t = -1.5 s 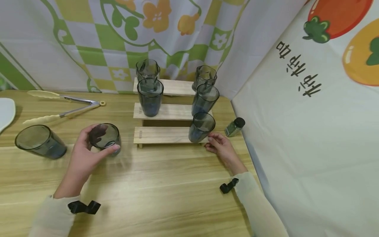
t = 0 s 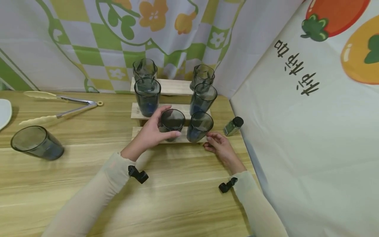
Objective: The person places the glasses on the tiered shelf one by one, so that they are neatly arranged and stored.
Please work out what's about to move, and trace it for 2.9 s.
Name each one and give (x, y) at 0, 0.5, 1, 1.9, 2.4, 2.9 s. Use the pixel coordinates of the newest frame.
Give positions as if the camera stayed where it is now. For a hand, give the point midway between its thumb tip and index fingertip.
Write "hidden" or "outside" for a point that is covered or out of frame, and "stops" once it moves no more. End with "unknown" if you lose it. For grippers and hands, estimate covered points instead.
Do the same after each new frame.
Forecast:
dark tinted drinking glass: (37, 144) (37, 144) (37, 144) (40, 144) (42, 145) (110, 136)
left hand: (178, 119) (130, 132) (49, 124) (45, 135) (49, 139) (118, 129)

